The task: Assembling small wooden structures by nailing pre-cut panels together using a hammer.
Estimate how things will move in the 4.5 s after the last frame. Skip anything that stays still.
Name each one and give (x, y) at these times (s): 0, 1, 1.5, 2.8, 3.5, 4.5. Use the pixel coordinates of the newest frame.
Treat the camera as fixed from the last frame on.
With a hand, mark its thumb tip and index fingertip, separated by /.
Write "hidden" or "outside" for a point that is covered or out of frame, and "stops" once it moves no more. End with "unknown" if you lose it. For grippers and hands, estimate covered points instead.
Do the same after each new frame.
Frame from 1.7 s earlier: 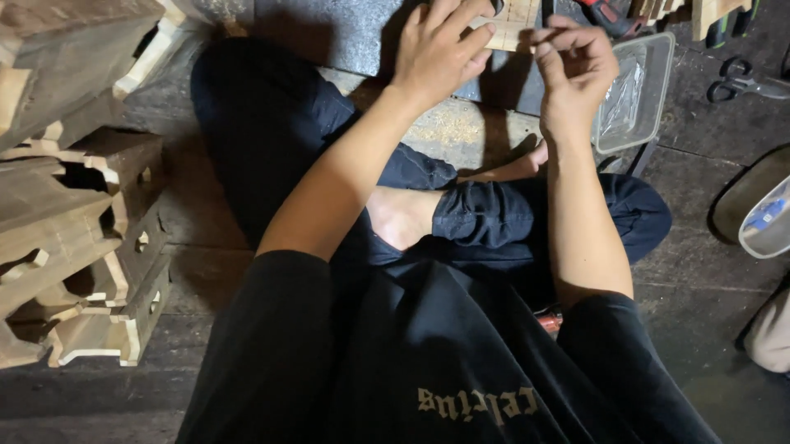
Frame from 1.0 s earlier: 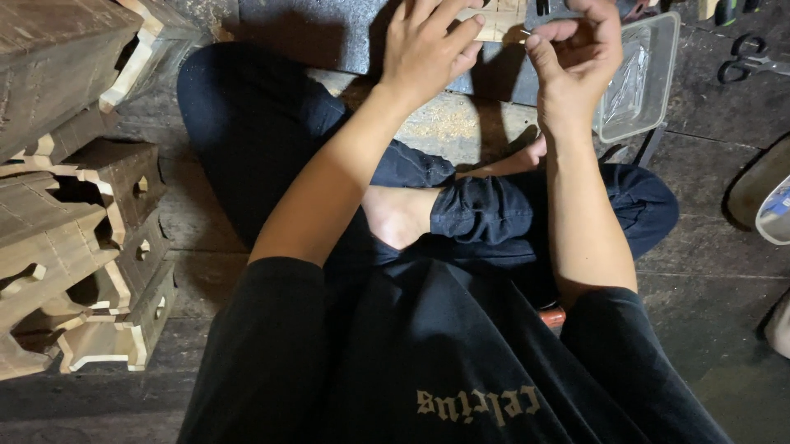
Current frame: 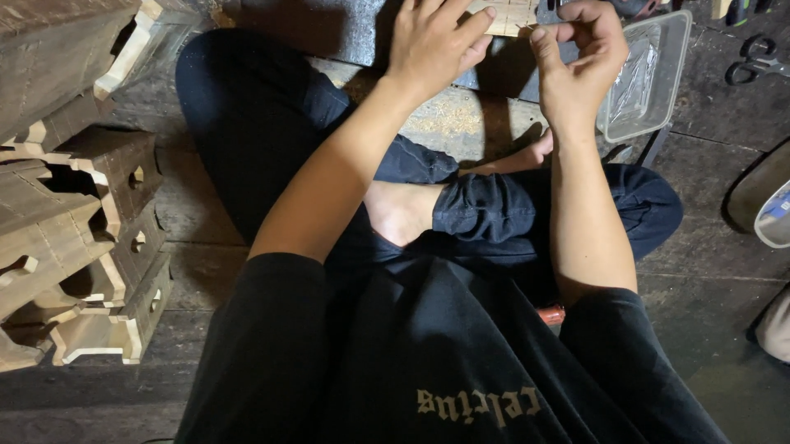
wooden panel assembly: (509, 15) (505, 20) hidden outside outside outside
red and black claw hammer: (632, 6) (632, 6) (632, 6) (632, 6) outside (599, 68)
left hand: (486, 33)/(488, 13) (485, 34)/(492, 14) (467, 35)/(486, 13) (484, 10)/outside (483, 8)/outside (486, 16)/outside
right hand: (536, 30)/(561, 17) (533, 42)/(537, 12) (503, 25)/outside (541, 26)/(547, 11) outside (552, 107)/(582, 62)

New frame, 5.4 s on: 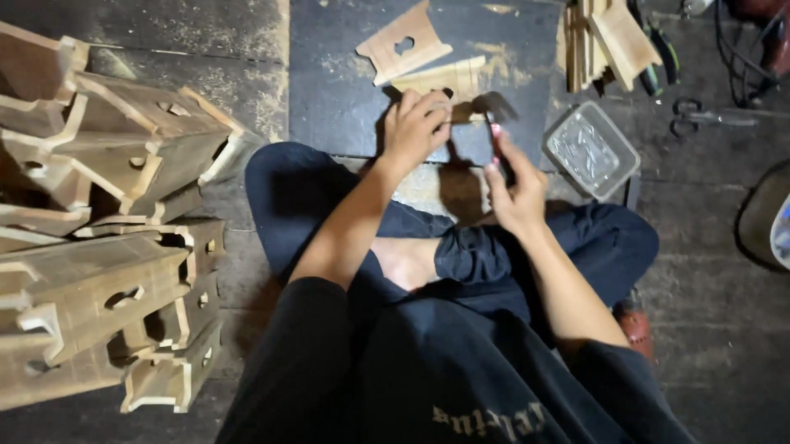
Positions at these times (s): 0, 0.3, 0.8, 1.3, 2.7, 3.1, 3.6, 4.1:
wooden panel assembly: (447, 86) (448, 84) (449, 85) (446, 82) (437, 79) (429, 74) (386, 95) (481, 78)
red and black claw hammer: (497, 133) (497, 132) (502, 131) (506, 123) (502, 143) (479, 166) stops
left hand: (450, 122)/(445, 119) (453, 121)/(445, 118) (454, 118)/(446, 115) (450, 116)/(445, 112) (423, 92)/(421, 68) (401, 86)/(392, 70) (375, 94)/(388, 87) (416, 103)/(420, 84)
right hand: (490, 166)/(499, 138) (488, 163)/(497, 136) (491, 159)/(500, 133) (496, 159)/(511, 129) (503, 172)/(509, 147) (499, 182)/(506, 168) (560, 154)/(571, 148) (582, 142)/(585, 133)

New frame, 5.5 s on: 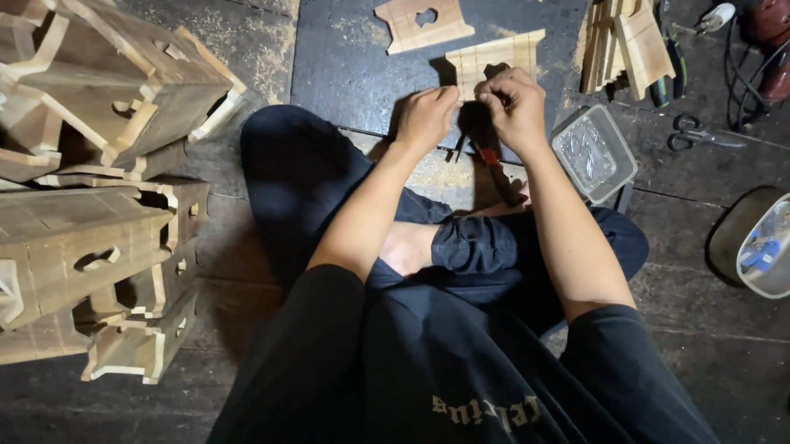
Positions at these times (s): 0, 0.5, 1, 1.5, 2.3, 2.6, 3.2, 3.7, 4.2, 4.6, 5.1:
wooden panel assembly: (494, 64) (498, 66) (499, 60) (497, 64) (499, 62) (496, 66) (497, 69) (505, 56) (509, 52) (489, 67) (514, 83)
red and black claw hammer: (488, 155) (488, 155) (488, 155) (495, 140) (524, 117) (523, 126) (526, 118) (515, 113) (508, 119) (508, 163) (503, 172)
left hand: (454, 101)/(450, 102) (462, 108)/(453, 100) (459, 106)/(452, 95) (465, 106)/(452, 96) (457, 111)/(454, 106) (453, 115)/(455, 103) (456, 113)/(454, 103) (459, 102)/(455, 95) (463, 95)/(458, 94) (463, 90)/(449, 81) (474, 95)/(460, 82)
right hand: (485, 97)/(484, 94) (482, 98)/(475, 94) (482, 96)/(475, 96) (500, 165)/(507, 154) (515, 151)/(520, 128) (520, 158)/(514, 141) (528, 156)/(528, 132) (515, 144)/(509, 129) (509, 143)/(504, 128) (511, 188)/(513, 167) (541, 142)/(590, 114)

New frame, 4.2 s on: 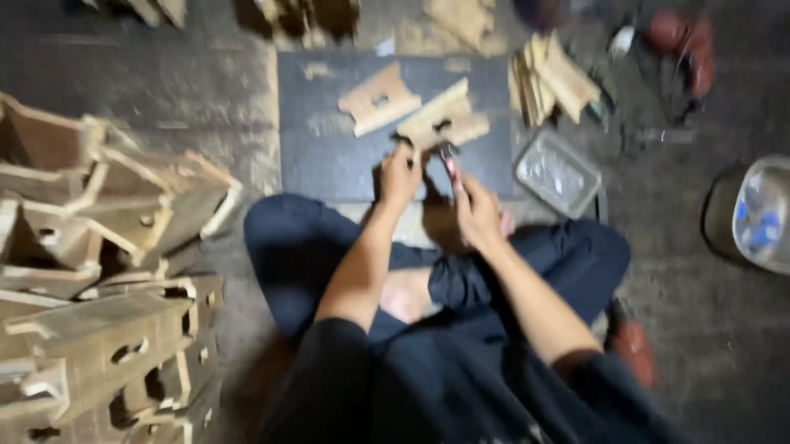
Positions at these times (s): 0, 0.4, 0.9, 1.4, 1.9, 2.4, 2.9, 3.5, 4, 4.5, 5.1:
wooden panel assembly: (443, 120) (430, 135) (453, 140) (446, 159) (432, 154) (433, 156) (435, 154) (439, 156) (441, 155) (437, 152) (433, 149)
red and black claw hammer: (451, 168) (471, 203) (469, 213) (469, 213) (469, 213) (469, 213) (469, 213) (469, 213) hidden hidden (494, 179)
left hand: (418, 160)/(413, 160) (415, 157)/(403, 153) (423, 158)/(410, 151) (422, 155)/(409, 138) (416, 174)/(388, 138) (418, 181)/(394, 141) (423, 178)/(402, 142) (429, 180)/(409, 143) (432, 180)/(411, 143) (431, 178)/(408, 144) (427, 172)/(407, 140)
right hand: (458, 186)/(452, 176) (482, 224)/(478, 206) (486, 179)/(519, 147) (481, 177)/(487, 157) (532, 185)/(536, 182) (555, 173)/(553, 170) (478, 163)/(479, 164) (452, 179)/(452, 176) (448, 175)/(443, 175) (441, 174)/(439, 169) (489, 201)/(493, 173)

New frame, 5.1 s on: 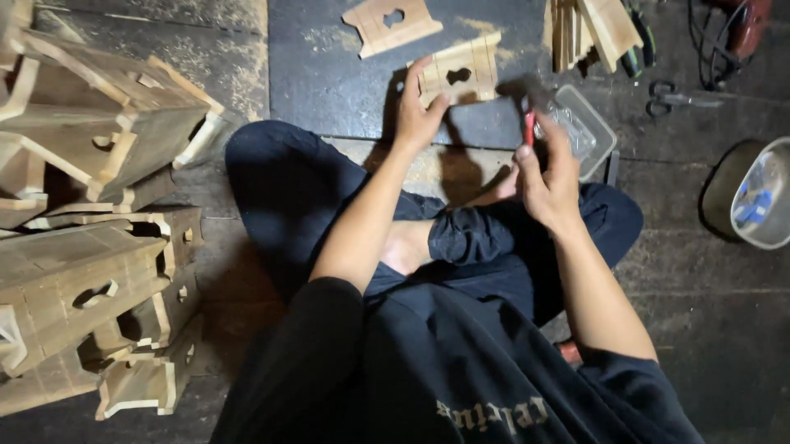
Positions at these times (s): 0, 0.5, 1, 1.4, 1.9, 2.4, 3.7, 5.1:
wooden panel assembly: (458, 73) (458, 71) (461, 72) (460, 70) (456, 84) (458, 77) (450, 80) (399, 90)
red and black claw hammer: (531, 123) (508, 123) (501, 120) (503, 116) (519, 114) (484, 101) (477, 111) (511, 75)
left hand: (445, 101)/(430, 57) (443, 97)/(433, 63) (448, 94)/(440, 58) (451, 91)/(441, 59) (440, 86)/(437, 63) (445, 82)/(442, 54) (442, 93)/(436, 69) (346, 76)/(396, 79)
right hand: (524, 149)/(536, 115) (501, 155)/(506, 141) (492, 148)/(496, 127) (494, 145)/(498, 128) (517, 147)/(522, 123) (488, 133)/(487, 117) (480, 135)/(481, 117) (425, 136)/(421, 126)

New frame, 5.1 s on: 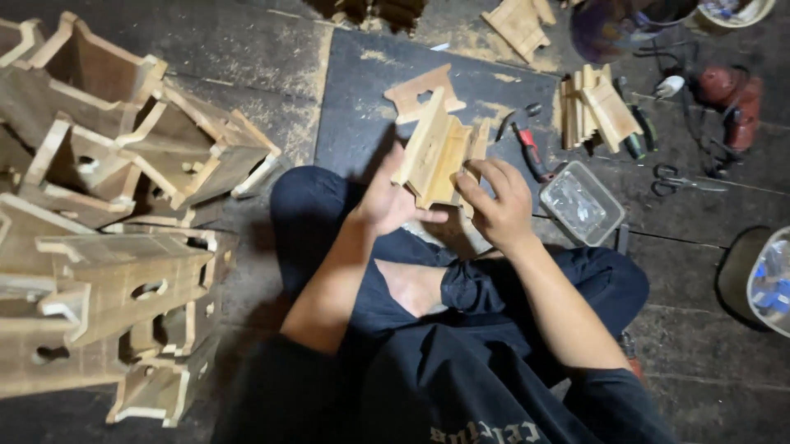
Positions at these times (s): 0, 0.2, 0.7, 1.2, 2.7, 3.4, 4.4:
wooden panel assembly: (438, 150) (407, 161) (334, 180) (373, 164) (430, 165) (430, 164) (432, 171)
light wooden panel with keyhole: (611, 109) (611, 109) (611, 109) (609, 122) (454, 151) (459, 152) (463, 154)
left hand: (397, 138)/(436, 145) (394, 181)/(396, 151) (331, 237)/(305, 188) (363, 218)/(348, 161) (420, 179)/(407, 126) (414, 179)/(400, 150) (402, 172)/(396, 166)
right hand: (457, 185)/(454, 176) (459, 164)/(473, 155) (425, 108)/(423, 79) (595, 153)/(612, 107) (453, 182)/(462, 170) (462, 179)/(467, 176) (466, 185)/(467, 180)

